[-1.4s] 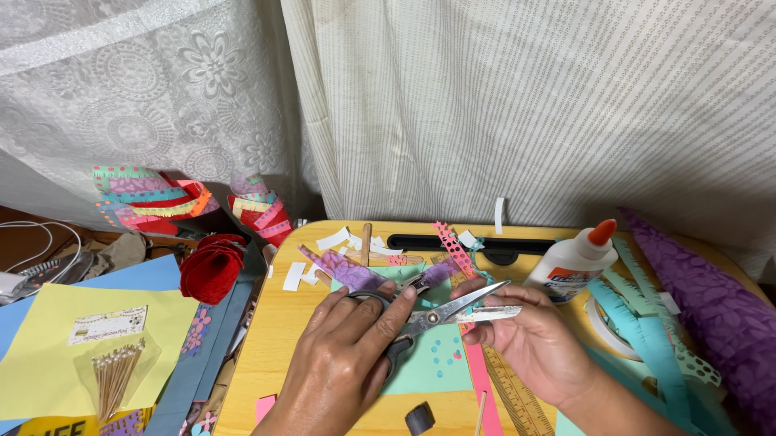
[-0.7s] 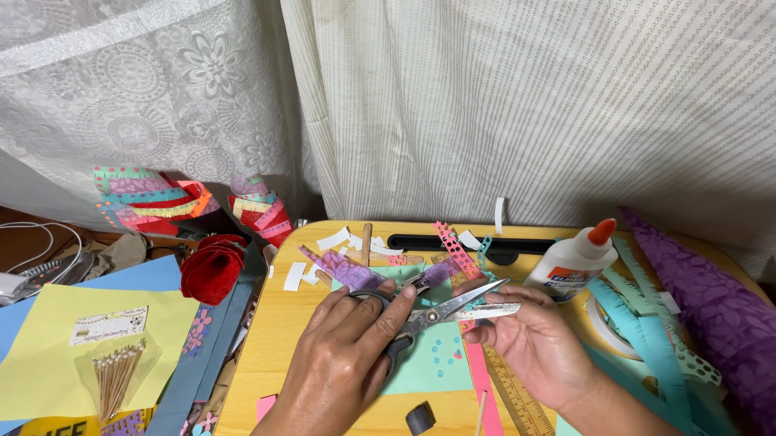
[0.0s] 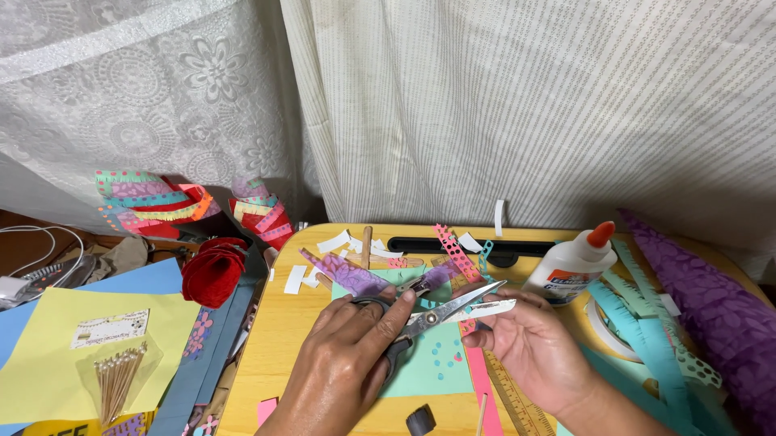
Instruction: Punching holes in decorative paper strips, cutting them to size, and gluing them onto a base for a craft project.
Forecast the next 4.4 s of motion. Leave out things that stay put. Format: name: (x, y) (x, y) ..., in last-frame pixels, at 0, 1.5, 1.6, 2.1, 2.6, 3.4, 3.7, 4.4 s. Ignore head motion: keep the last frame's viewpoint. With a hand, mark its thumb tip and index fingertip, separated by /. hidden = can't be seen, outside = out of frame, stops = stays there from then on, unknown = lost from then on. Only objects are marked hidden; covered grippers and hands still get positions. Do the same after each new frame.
teal hole-punched paper strip: (486, 281) (478, 285) (477, 287) (487, 284) (498, 283) stops
left hand: (382, 345)/(408, 294) (374, 330)/(407, 292) (379, 335)/(406, 292) (386, 366)/(407, 296) (381, 367)/(407, 296) (387, 371)/(407, 297) (392, 373)/(409, 298) (384, 357)/(409, 291)
right hand: (496, 306)/(496, 295) (496, 308)/(474, 303) (490, 307)/(469, 299) (487, 309)/(484, 298) (483, 309)/(465, 309) (477, 312)/(462, 308) (479, 316)/(467, 321) (474, 315)/(464, 318)

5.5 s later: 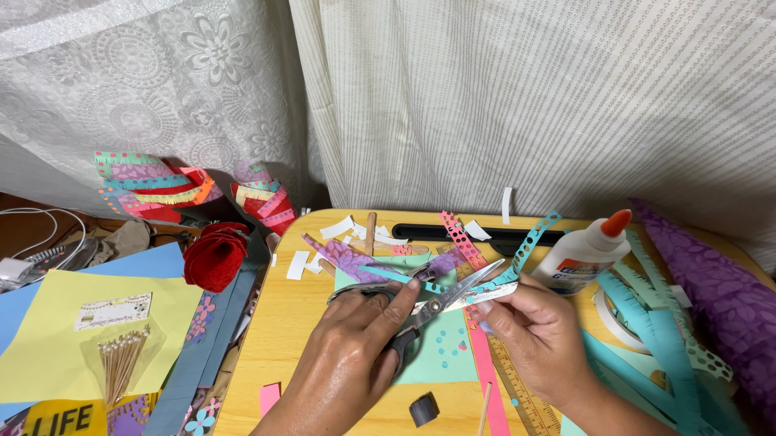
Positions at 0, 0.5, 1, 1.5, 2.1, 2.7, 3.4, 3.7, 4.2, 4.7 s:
teal hole-punched paper strip: (509, 275) (509, 276) (518, 280) (521, 279) (523, 276) (522, 281) (517, 270) (522, 271) (527, 269) (537, 274)
right hand: (481, 304)/(472, 310) (478, 308)/(469, 305) (481, 311)/(465, 310) (480, 310)/(466, 311) (479, 315)/(467, 315) (483, 320)/(468, 322) (476, 317)/(468, 319) (475, 319)/(466, 314) (476, 312)/(464, 312) (485, 305)/(462, 306)

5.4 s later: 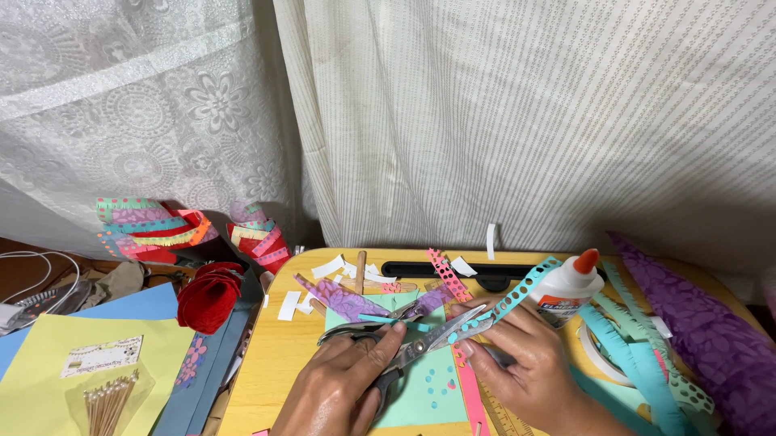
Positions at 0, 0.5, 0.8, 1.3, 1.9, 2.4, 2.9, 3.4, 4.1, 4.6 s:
teal hole-punched paper strip: (509, 302) (500, 295) (498, 294) (500, 290) (489, 294) (490, 292) (499, 288) (502, 292) stops
left hand: (380, 386)/(399, 325) (370, 375)/(394, 321) (371, 375)/(394, 318) (372, 361)/(395, 318) (372, 358)/(396, 318) (373, 363)/(395, 319) (372, 360)/(394, 318) (372, 369)/(395, 320) stops
right hand: (468, 339)/(456, 336) (487, 332)/(479, 332) (490, 335)/(477, 331) (493, 308)/(497, 326) (487, 321)/(483, 328) (488, 318)/(482, 329) (492, 311)/(491, 324) (494, 313)/(485, 326) (496, 310)/(505, 332) (490, 327)/(482, 330)

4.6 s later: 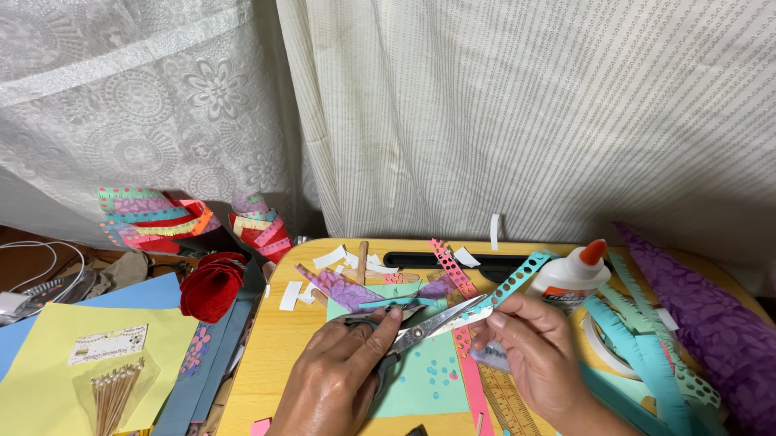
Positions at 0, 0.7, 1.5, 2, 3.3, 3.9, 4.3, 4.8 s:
left hand: (373, 360)/(395, 310) (376, 362)/(397, 312) (379, 356)/(398, 309) (373, 352)/(398, 313) (365, 347)/(395, 308) (356, 340)/(391, 308) stops
right hand: (495, 319)/(486, 322) (485, 322)/(484, 324) (508, 319)/(495, 312) (505, 297)/(506, 327) (499, 300)/(494, 327) (498, 298)/(486, 322) (494, 303)/(479, 328) (496, 301)/(480, 324)

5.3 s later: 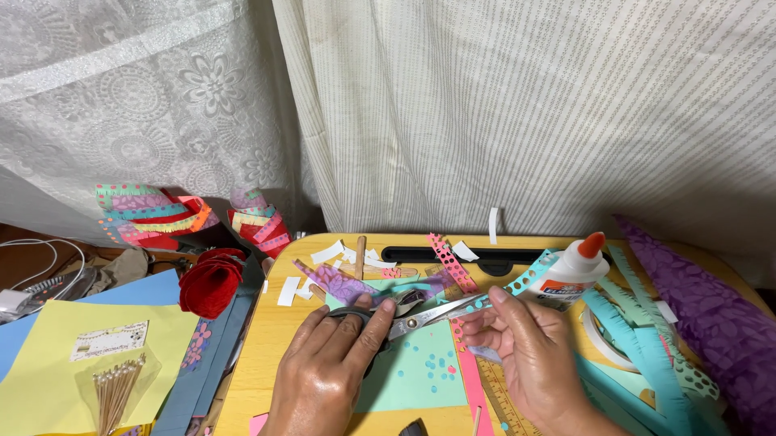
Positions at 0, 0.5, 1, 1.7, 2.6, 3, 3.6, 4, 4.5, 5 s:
metal scissors with dark handles: (411, 323) (411, 324) (411, 324) (411, 325) (410, 323) (410, 323) (409, 324) (395, 320) (401, 321) (402, 323)
teal hole-punched paper strip: (519, 283) (519, 287) (517, 288) (518, 284) (517, 286) (519, 284) (515, 286) (508, 282) (501, 285) (503, 286)
left hand: (358, 332)/(387, 304) (361, 335)/(388, 305) (354, 333)/(387, 304) (353, 334)/(388, 305) (351, 334)/(386, 303) (353, 333)/(387, 304) (354, 337)/(387, 302) (349, 334)/(377, 296) (347, 346)/(381, 299) (355, 336)/(382, 298)
right hand: (497, 293)/(481, 311) (497, 296)/(480, 312) (496, 296)/(481, 312) (498, 296)/(494, 317) (497, 294)/(493, 318) (501, 290)/(489, 324) (496, 293)/(489, 327) (491, 292)/(481, 311) (484, 298)/(479, 320) (487, 295)/(481, 326)

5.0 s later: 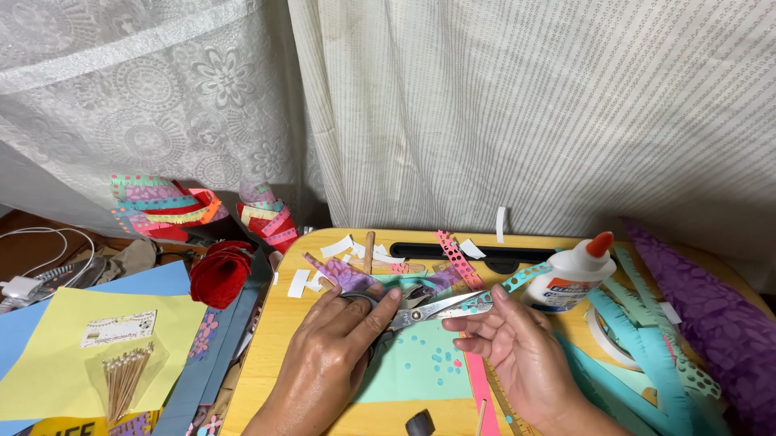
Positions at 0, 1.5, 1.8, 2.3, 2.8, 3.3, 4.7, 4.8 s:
metal scissors with dark handles: (415, 315) (407, 317) (395, 309) (353, 271) (358, 271) (361, 276) (371, 307) (372, 309)
teal hole-punched paper strip: (514, 282) (508, 282) (509, 279) (507, 277) (503, 278) (620, 272) (415, 258) (415, 258)
left hand: (367, 327)/(395, 290) (359, 326)/(391, 292) (337, 335)/(379, 285) (307, 318)/(331, 256) (317, 317)/(336, 256) (317, 321)/(339, 257) (309, 340)/(352, 284) (309, 340)/(354, 287)
right hand: (497, 290)/(491, 321) (493, 292)/(496, 316) (500, 285)/(498, 305) (504, 281)/(506, 300) (519, 273)/(516, 275) (568, 268)/(561, 261) (468, 332)/(420, 313) (471, 333)/(418, 318)

